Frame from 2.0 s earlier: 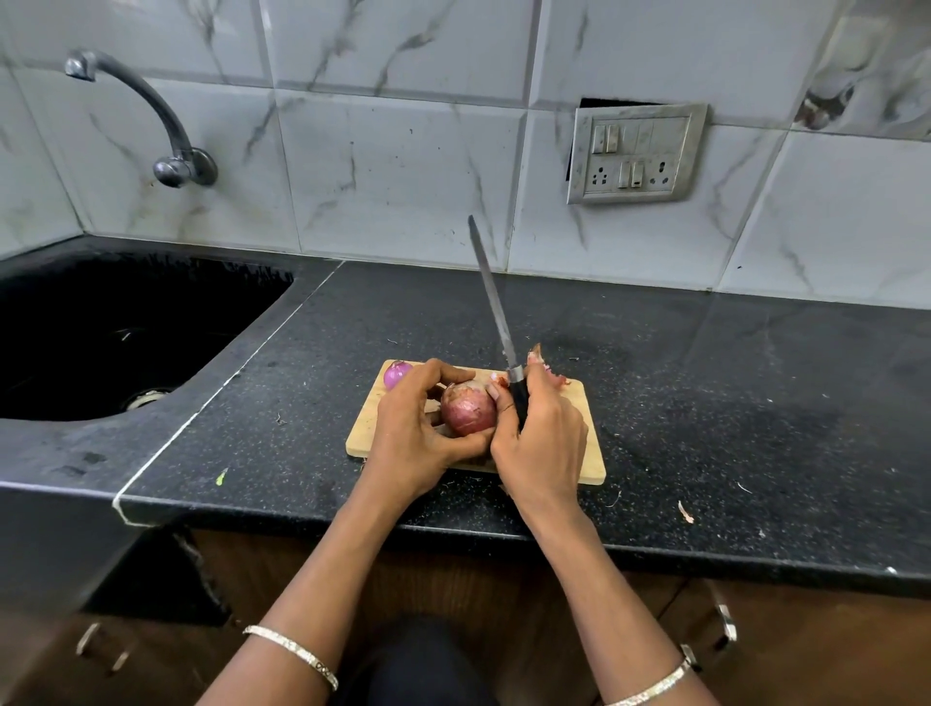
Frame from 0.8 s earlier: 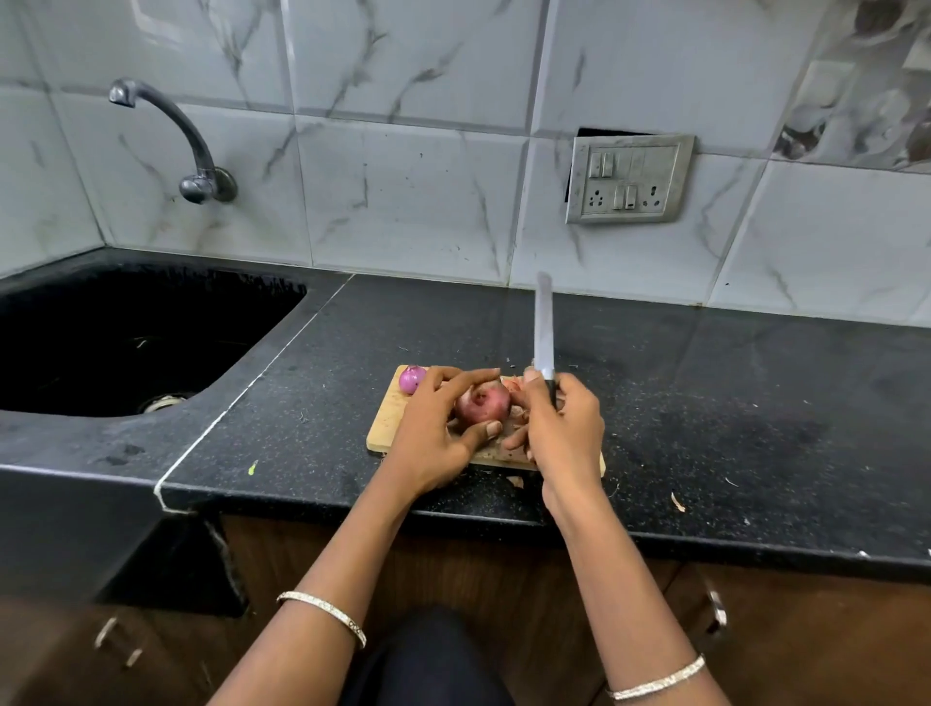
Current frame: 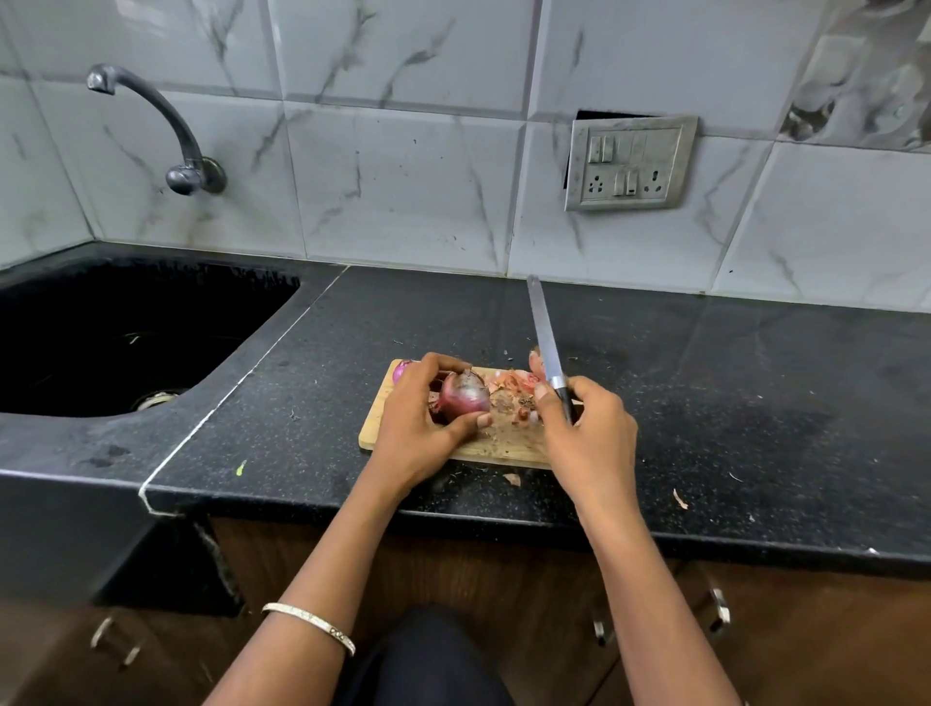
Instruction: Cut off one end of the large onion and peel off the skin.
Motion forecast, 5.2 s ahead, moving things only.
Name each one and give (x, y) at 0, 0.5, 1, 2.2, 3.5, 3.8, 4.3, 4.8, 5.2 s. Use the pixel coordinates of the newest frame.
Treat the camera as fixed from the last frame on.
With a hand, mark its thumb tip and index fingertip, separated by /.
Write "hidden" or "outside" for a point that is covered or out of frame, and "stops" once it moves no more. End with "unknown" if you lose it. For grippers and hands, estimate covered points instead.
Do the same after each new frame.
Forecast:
black-handled knife: (556, 373) (517, 420) (496, 412) (491, 394) (500, 412) (487, 383) (489, 382) (489, 381) (493, 388)
left hand: (492, 418)/(466, 371) (485, 408)/(459, 368) (480, 410)/(469, 366) stops
right hand: (542, 381)/(539, 390) (517, 427)/(515, 379) (503, 440)/(497, 387) (501, 430)/(499, 375) (506, 452)/(505, 389) (497, 422)/(495, 359) (497, 415)/(495, 357) (501, 414)/(496, 360) (504, 424)/(497, 364)

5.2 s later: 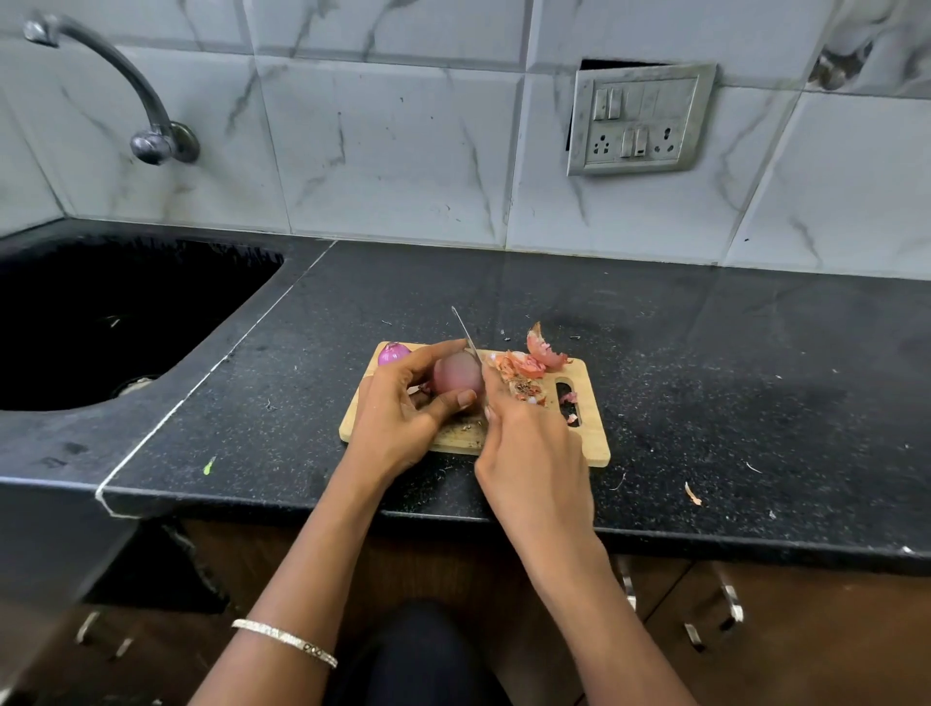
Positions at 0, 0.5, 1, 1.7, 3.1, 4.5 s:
large red onion: (457, 376) (455, 380) (449, 385) (441, 390) stops
black-handled knife: (484, 374) (516, 422) (517, 429) (487, 428) (471, 421) (465, 427)
left hand: (465, 398)/(463, 346) (478, 402)/(455, 354) (474, 418)/(454, 347) (460, 435)/(438, 361) (462, 420)/(432, 352) (458, 425)/(438, 354)
right hand: (497, 413)/(489, 347) (518, 425)/(515, 376) (517, 414)/(497, 393) (487, 411)/(484, 363) (473, 409)/(477, 365) (468, 418)/(466, 371)

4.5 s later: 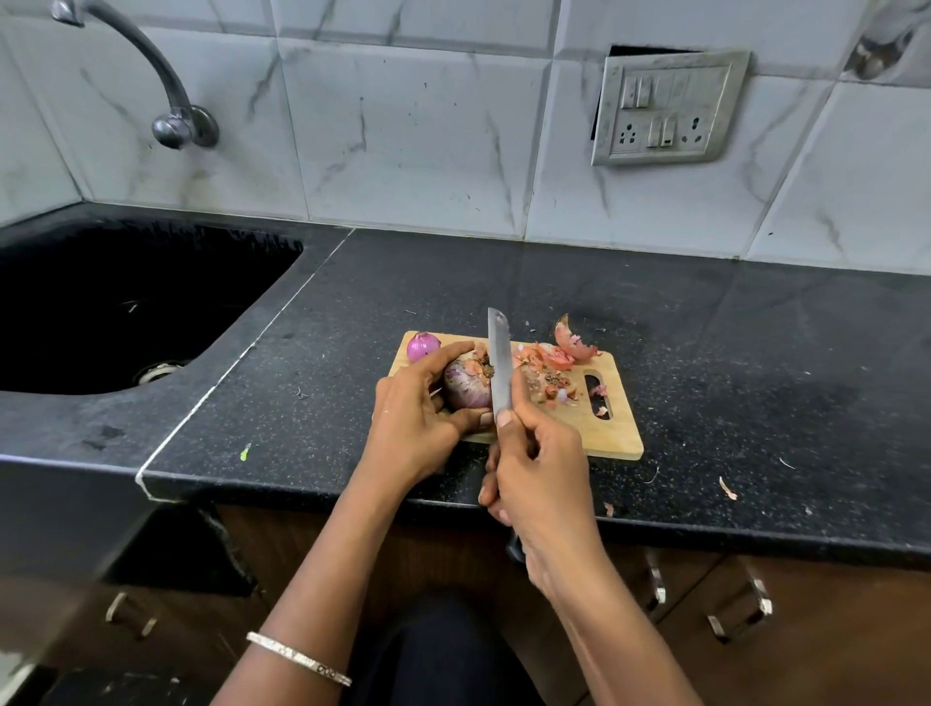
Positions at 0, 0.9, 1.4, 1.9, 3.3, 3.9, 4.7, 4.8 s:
large red onion: (470, 381) (473, 380) (475, 386) (481, 383) (495, 374) stops
black-handled knife: (503, 418) (523, 411) (517, 356) (567, 341) (665, 408) stops
left hand: (490, 416)/(470, 344) (497, 415)/(473, 342) (496, 424)/(465, 354) (494, 424)/(481, 350) (512, 402)/(498, 339) (512, 398)/(497, 331) (523, 396)/(497, 338) (523, 398)/(497, 338)
right hand: (504, 409)/(503, 362) (526, 401)/(539, 347) (469, 360)/(493, 368) (536, 343)/(540, 355) (539, 342)/(543, 326) (516, 346)/(518, 327) (562, 351)/(550, 341) (565, 357)/(546, 335)

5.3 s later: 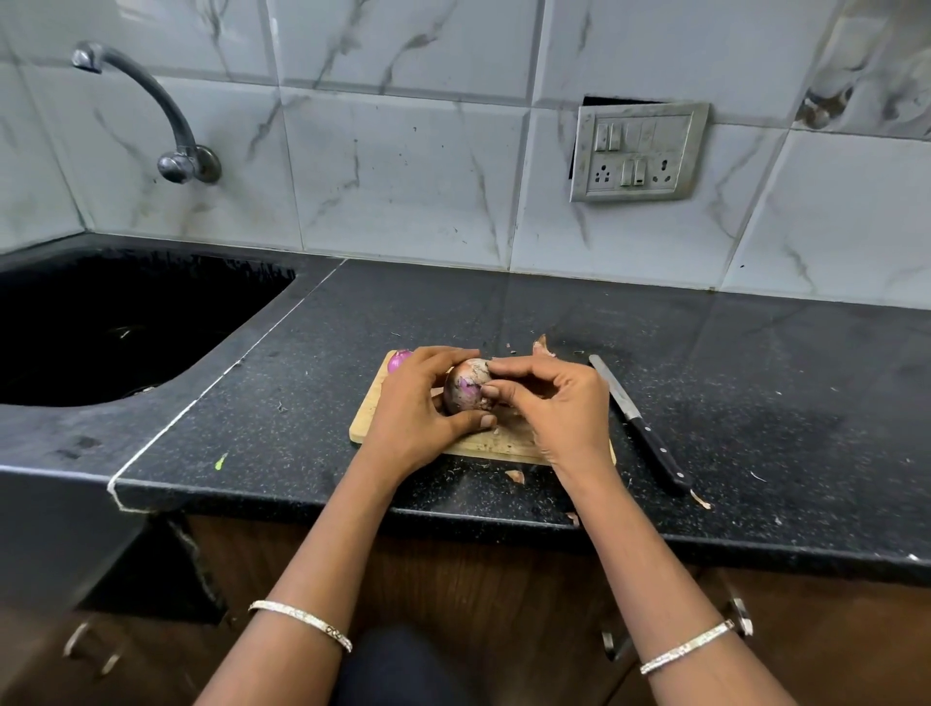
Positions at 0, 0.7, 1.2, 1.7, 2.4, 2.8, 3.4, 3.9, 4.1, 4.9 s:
right hand: (488, 387)/(492, 363) (480, 388)/(502, 393) (536, 371)/(523, 344) (467, 394)/(474, 352) (488, 387)/(489, 371) (482, 378)/(488, 367) (500, 371)/(505, 375) (515, 371)/(512, 375) (506, 369)/(502, 375) (498, 364)/(498, 361)

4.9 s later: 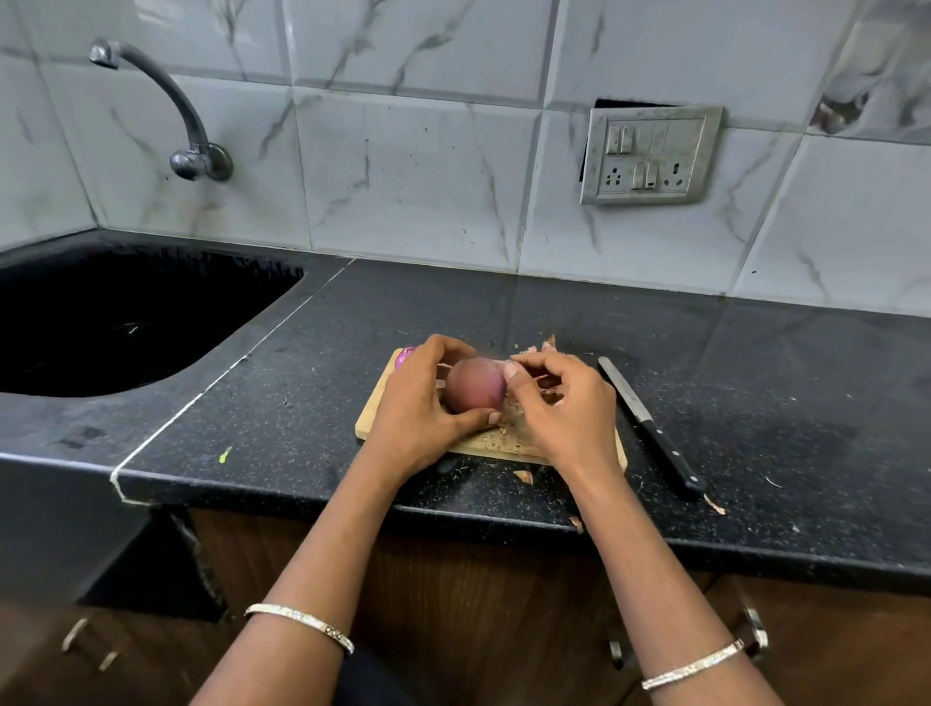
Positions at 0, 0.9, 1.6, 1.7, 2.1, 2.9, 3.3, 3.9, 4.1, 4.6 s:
left hand: (501, 418)/(471, 355) (498, 413)/(475, 353) (484, 403)/(481, 363) (496, 410)/(485, 361) (490, 428)/(489, 356) (489, 407)/(479, 352) (486, 407)/(478, 354) (473, 395)/(491, 353) (472, 390)/(488, 354) (477, 380)/(460, 343)
right hand: (508, 362)/(507, 360) (546, 365)/(538, 359) (479, 385)/(483, 366) (481, 385)/(486, 369) (499, 381)/(500, 374) (525, 369)/(519, 377) (558, 363)/(552, 356) (496, 384)/(504, 377) (502, 387)/(505, 386) (533, 382)/(522, 358)

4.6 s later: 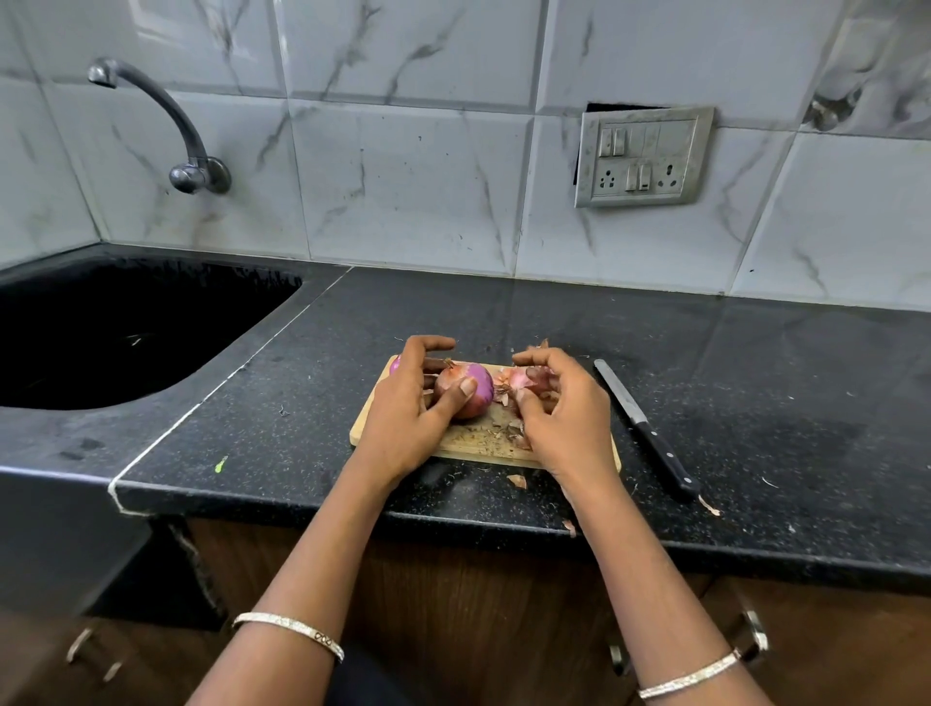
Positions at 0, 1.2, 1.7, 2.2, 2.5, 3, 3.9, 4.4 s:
left hand: (470, 384)/(453, 348) (487, 417)/(482, 359) (481, 421)/(482, 360) (476, 412)/(472, 355) (476, 395)/(462, 350) (471, 375)/(466, 352) (481, 398)/(468, 364) (480, 421)/(477, 363)
right hand: (526, 385)/(515, 362) (479, 388)/(495, 369) (490, 383)/(499, 380) (503, 391)/(504, 397) (525, 382)/(519, 382) (525, 384)/(524, 357) (493, 395)/(491, 364) (476, 403)/(488, 377)

